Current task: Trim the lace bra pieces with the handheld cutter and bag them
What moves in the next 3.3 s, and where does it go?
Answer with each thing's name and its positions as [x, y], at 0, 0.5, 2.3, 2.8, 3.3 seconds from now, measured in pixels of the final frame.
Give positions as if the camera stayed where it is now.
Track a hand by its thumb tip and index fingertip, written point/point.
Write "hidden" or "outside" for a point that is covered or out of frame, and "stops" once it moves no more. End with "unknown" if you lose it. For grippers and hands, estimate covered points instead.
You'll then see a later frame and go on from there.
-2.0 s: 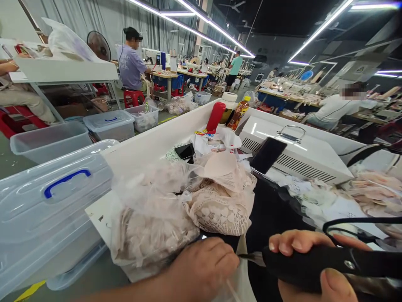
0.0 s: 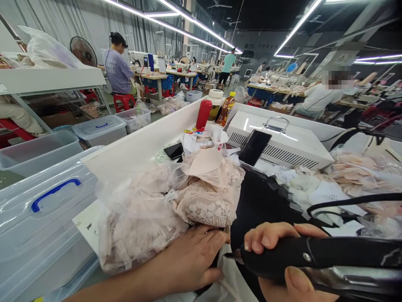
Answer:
black handheld cutter: [317, 260] [358, 267] hidden hidden hidden
left hand: [222, 280]/[233, 245] [222, 279]/[233, 254] [194, 205]/[208, 197] [191, 200]/[197, 189] [190, 183]/[186, 192]
right hand: [291, 261]/[300, 231] [302, 257]/[306, 231] unknown

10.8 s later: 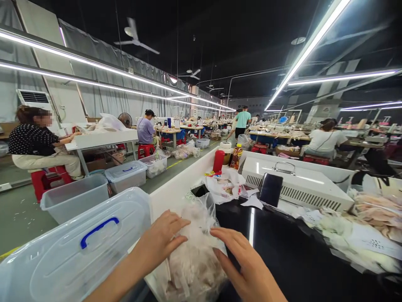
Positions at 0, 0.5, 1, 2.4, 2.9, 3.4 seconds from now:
clear plastic bag of lace pieces: [190, 256] [192, 245] [188, 239] [195, 244] [198, 241] [202, 240]
left hand: [186, 238]/[191, 226] [172, 272]/[177, 270] [166, 289]/[171, 296] [175, 239]/[176, 227] [178, 242]/[185, 236] [179, 247]/[190, 236]

